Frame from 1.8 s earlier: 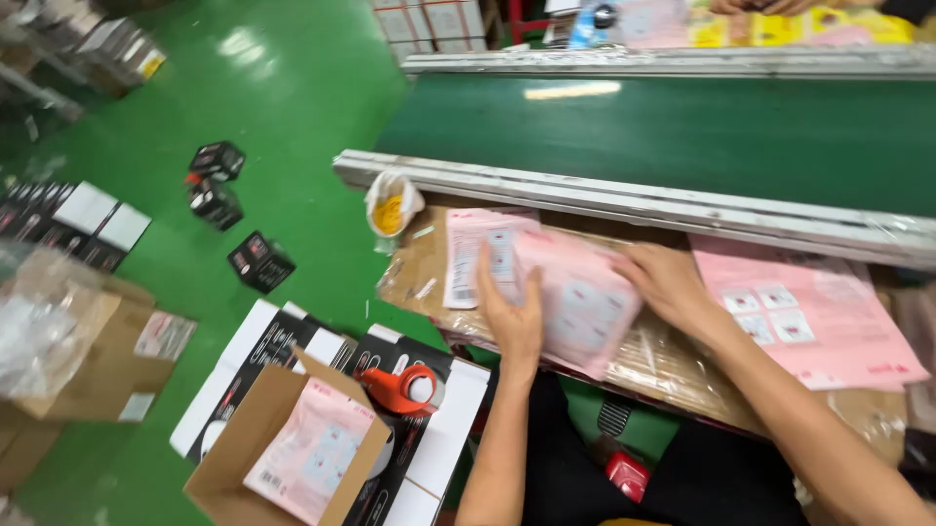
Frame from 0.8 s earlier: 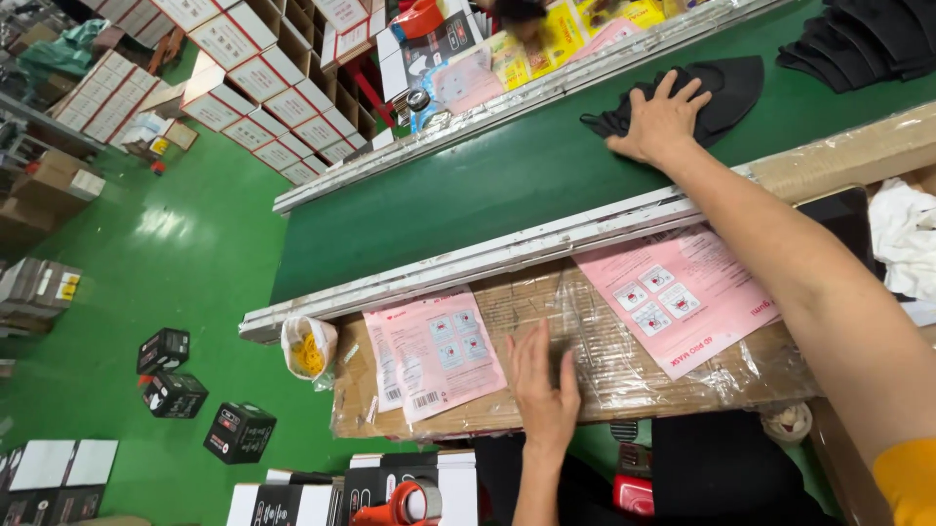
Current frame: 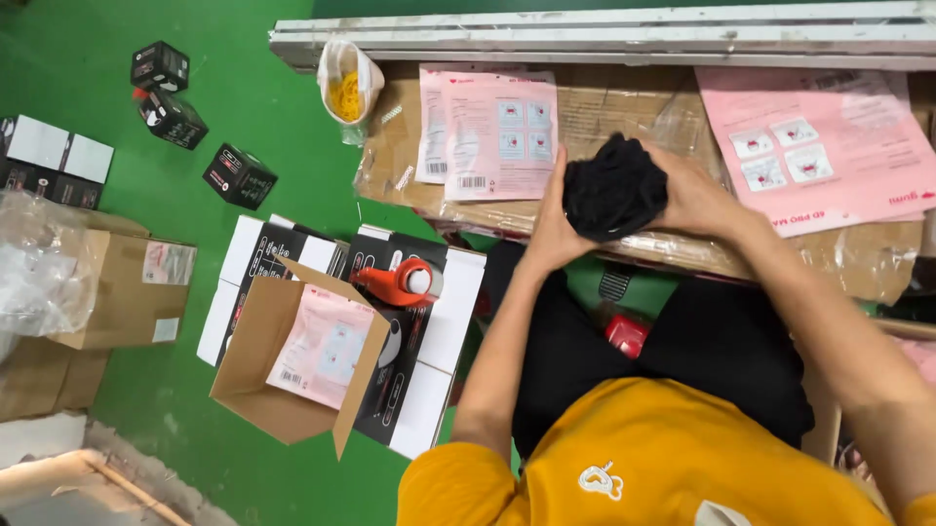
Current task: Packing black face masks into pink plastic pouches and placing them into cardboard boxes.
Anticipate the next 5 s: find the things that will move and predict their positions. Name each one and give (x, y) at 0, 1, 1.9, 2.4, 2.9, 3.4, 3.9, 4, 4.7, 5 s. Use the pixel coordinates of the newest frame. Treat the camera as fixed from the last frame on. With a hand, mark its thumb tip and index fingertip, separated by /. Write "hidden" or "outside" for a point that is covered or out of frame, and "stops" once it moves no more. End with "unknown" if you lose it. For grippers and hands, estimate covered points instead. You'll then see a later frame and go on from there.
bundle of black face masks: (614, 188) (855, 294) (619, 194) (616, 182) (620, 214) (696, 231) outside outside (850, 199) (817, 207)
pink plastic mask pouch: (819, 149) (819, 149) (819, 149) (819, 149) (819, 149) (819, 149) (818, 140) (825, 138) (791, 199) (808, 235)
left hand: (613, 232)/(557, 146) (524, 232)/(523, 161) (606, 219)/(598, 176) (594, 227)/(579, 151) (610, 237)/(588, 152) (692, 249)/(721, 153) (838, 208)/(848, 202) (860, 211)/(854, 185) (844, 199)/(869, 117) (797, 257)/(856, 118)
right hand: (625, 226)/(623, 146) (699, 163)/(697, 127) (641, 206)/(639, 175) (651, 225)/(637, 167) (626, 223)/(629, 184) (675, 270)/(687, 182) outside outside (867, 242)/(866, 202) (816, 254)/(840, 219)

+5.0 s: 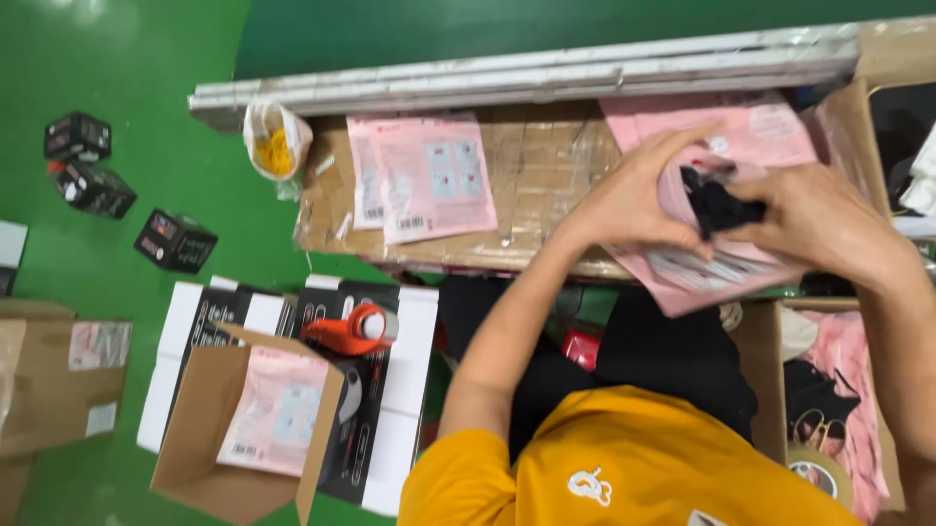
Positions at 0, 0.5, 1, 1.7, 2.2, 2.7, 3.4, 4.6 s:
pink plastic mask pouch: (709, 226) (671, 223) (644, 217) (566, 216) (437, 180) (434, 169) (454, 183) (454, 183)
bundle of black face masks: hidden hidden hidden hidden hidden outside outside (530, 197)
left hand: (705, 248)/(718, 122) (665, 216)/(665, 185) (652, 195)/(647, 190) (524, 179)/(533, 175) (500, 202)/(475, 168) (520, 175)/(506, 143) (605, 147)/(527, 56) (530, 210)/(493, 179)
right hand: (727, 243)/(740, 210) (702, 229)/(697, 215) (677, 186)/(690, 188) (605, 184)/(619, 177) (462, 140)/(447, 120) (642, 27)/outside outside (574, 207)/(567, 178)

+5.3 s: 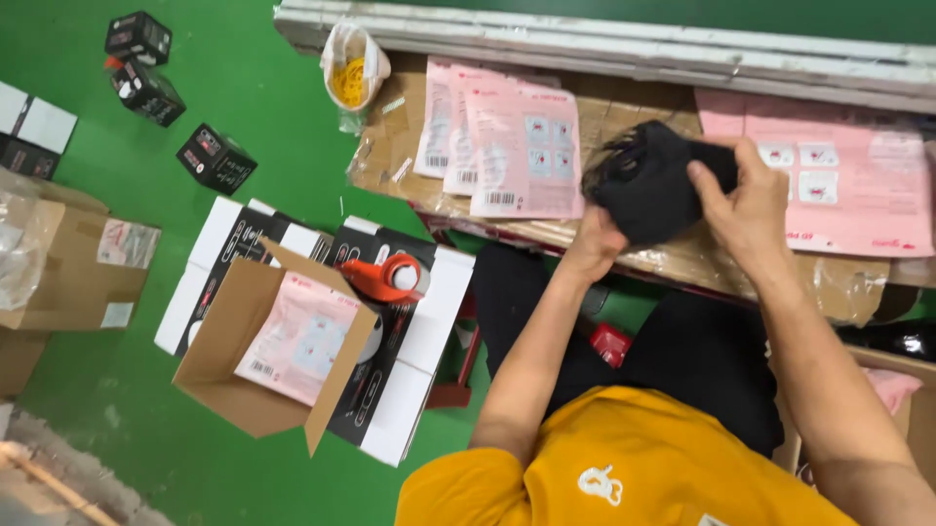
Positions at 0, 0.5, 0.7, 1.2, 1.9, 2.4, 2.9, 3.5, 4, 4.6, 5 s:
bundle of black face masks: (658, 181) (663, 211) (723, 258) outside (929, 204) (840, 233) hidden hidden hidden hidden hidden
pink plastic mask pouch: (834, 178) (834, 178) (834, 178) (885, 170) (837, 162) (780, 248) (739, 231) (563, 166) (553, 170) (530, 166) (530, 166)
pink plastic mask pouch: hidden hidden hidden hidden (800, 292) (800, 292) (800, 292) (764, 245) (798, 214) (798, 206) (808, 200)
left hand: (621, 237)/(631, 175) (626, 235)/(639, 208) (691, 263)/(716, 247) (860, 227)/(868, 226) (904, 204)/(908, 89) (811, 256)/(824, 182) (754, 215)/(755, 201) (536, 94)/(529, 126) (666, 189)/(659, 143) (642, 195)/(636, 153) (639, 195)/(634, 152)
right hand: (693, 168)/(705, 147) (653, 207)/(665, 160) (700, 240)/(742, 155) outside (899, 218)/outside (823, 272)/(832, 223) (778, 232)/(784, 216) (783, 233)/(854, 174) (764, 208)/(816, 153) (753, 200)/(824, 117) (774, 158)/(828, 137)

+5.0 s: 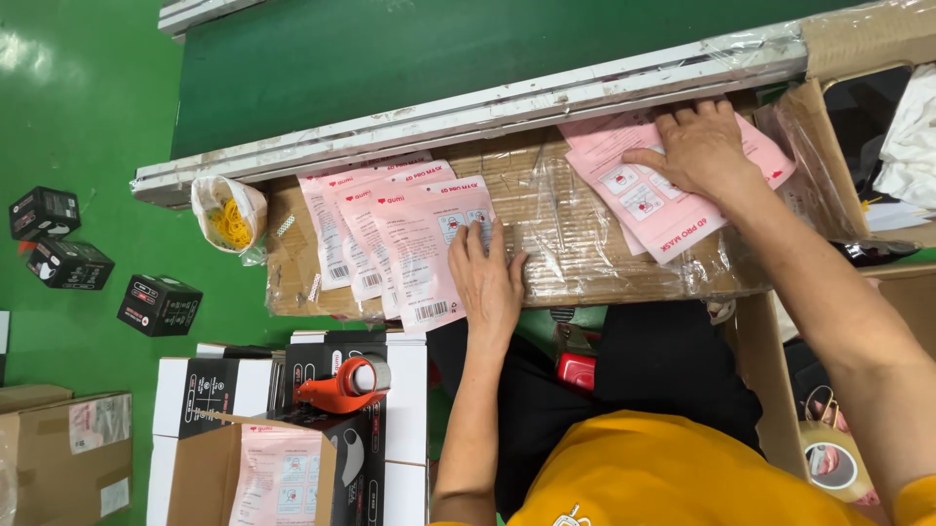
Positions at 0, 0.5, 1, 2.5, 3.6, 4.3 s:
pink plastic mask pouch: (680, 183) (685, 161) (683, 162) (683, 162) (660, 187) (621, 211)
bundle of black face masks: hidden outside outside (580, 295) (822, 156) (676, 196)
left hand: (520, 254)/(496, 221) (484, 246)/(466, 222) (472, 233)/(444, 204) (561, 311)/(558, 284) (697, 184)/(690, 189) (649, 269)/(619, 206)
right hand: (627, 167)/(666, 130) (612, 163)/(623, 137) outside (568, 314)/(557, 214) (784, 185)/(776, 171) (681, 204)/(675, 175)

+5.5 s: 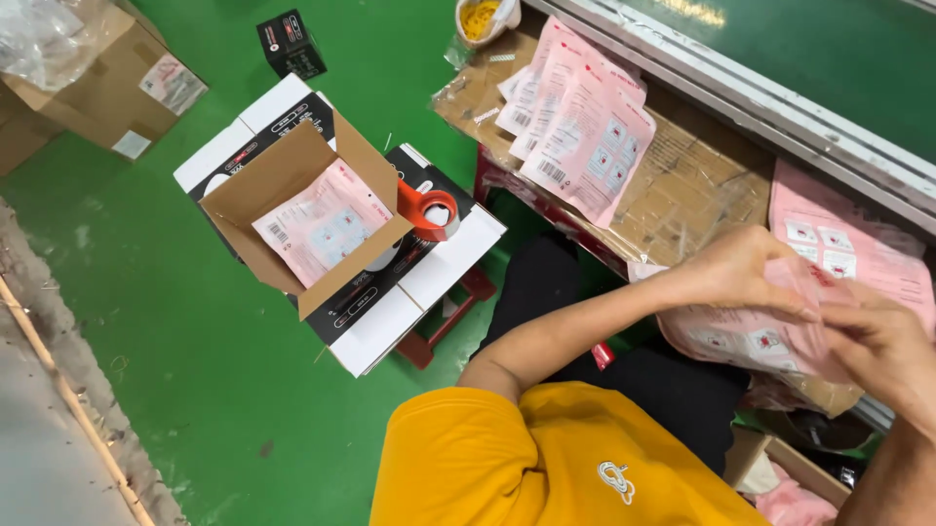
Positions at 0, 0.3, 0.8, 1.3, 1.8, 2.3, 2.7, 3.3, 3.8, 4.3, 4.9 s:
pink plastic mask pouch: (512, 85) (512, 85) (512, 85) (512, 85) (512, 85) (512, 85) (512, 85) (512, 85) (591, 102) (519, 123) hidden
pink plastic mask pouch: (538, 76) (538, 76) (538, 76) (538, 76) (538, 76) (538, 76) (538, 76) (538, 76) (599, 94) (520, 144) (299, 241)
pink plastic mask pouch: (556, 99) (556, 99) (556, 99) (594, 122) (672, 202) (683, 229) (447, 220) (328, 280) hidden hidden hidden
pink plastic mask pouch: (588, 148) (588, 148) (588, 148) (620, 220) (683, 173) (681, 210) (438, 208) (332, 278) hidden hidden hidden
pink plastic mask pouch: (753, 319) (757, 309) (745, 286) (697, 169) (673, 129) (654, 191) (396, 194) (321, 258) (324, 222) (324, 222) hidden
left hand: (805, 317)/(800, 286) (810, 302)/(808, 285) (780, 275)/(780, 264) (654, 117)/(601, 101) (656, 195)/(623, 132) (634, 270)/(578, 172) (408, 291)/(351, 277) (436, 276)/(384, 271) (594, 94)/(540, 23) (514, 189)/(469, 151) (277, 317)/(240, 318)
right hand: (820, 336)/(804, 313) (808, 320)/(823, 317) (791, 283)/(807, 290) (672, 214)/(721, 173) (679, 194)/(698, 167) (688, 233)/(694, 212) (448, 203)/(421, 169) (325, 246)/(295, 204) (614, 118)/(666, 83) (545, 149)/(553, 115) (312, 242)/(273, 216)

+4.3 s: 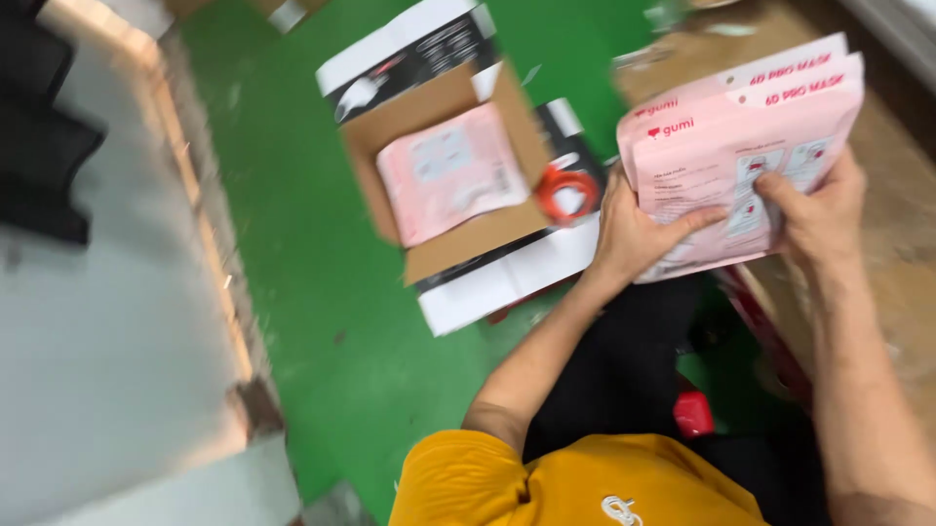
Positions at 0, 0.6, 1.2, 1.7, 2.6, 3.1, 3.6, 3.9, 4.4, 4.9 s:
pink plastic mask pouch: (739, 168) (429, 201) (423, 193) (422, 194) (422, 194) (422, 194) (422, 194) hidden hidden hidden
black printed cardboard box: (446, 168) (446, 168) (446, 196) (474, 201) (457, 211) (457, 211) (461, 209) (457, 206) (473, 204) (514, 243)
orange tape dispenser: (567, 193) (567, 193) (567, 193) (567, 193) (567, 193) (567, 193) (567, 193) (567, 193) (580, 214) (547, 205)
left hand: (704, 218)/(658, 152) (395, 272)/(361, 261) (394, 241)/(357, 220) (440, 230)/(428, 188) (455, 235)/(405, 179) (463, 287)/(436, 227) (457, 226)/(387, 212) (439, 213)/(389, 198) (435, 209)/(390, 197) (488, 212)/(484, 163)
right hand: (761, 171)/(790, 126) (442, 196)/(410, 161) (464, 215)/(454, 172) (465, 242)/(448, 198) (471, 218)/(443, 182) (464, 219)/(446, 190) (438, 170)/(421, 125) (470, 229)/(458, 183) (562, 252)/(578, 231) (596, 232)/(586, 215)

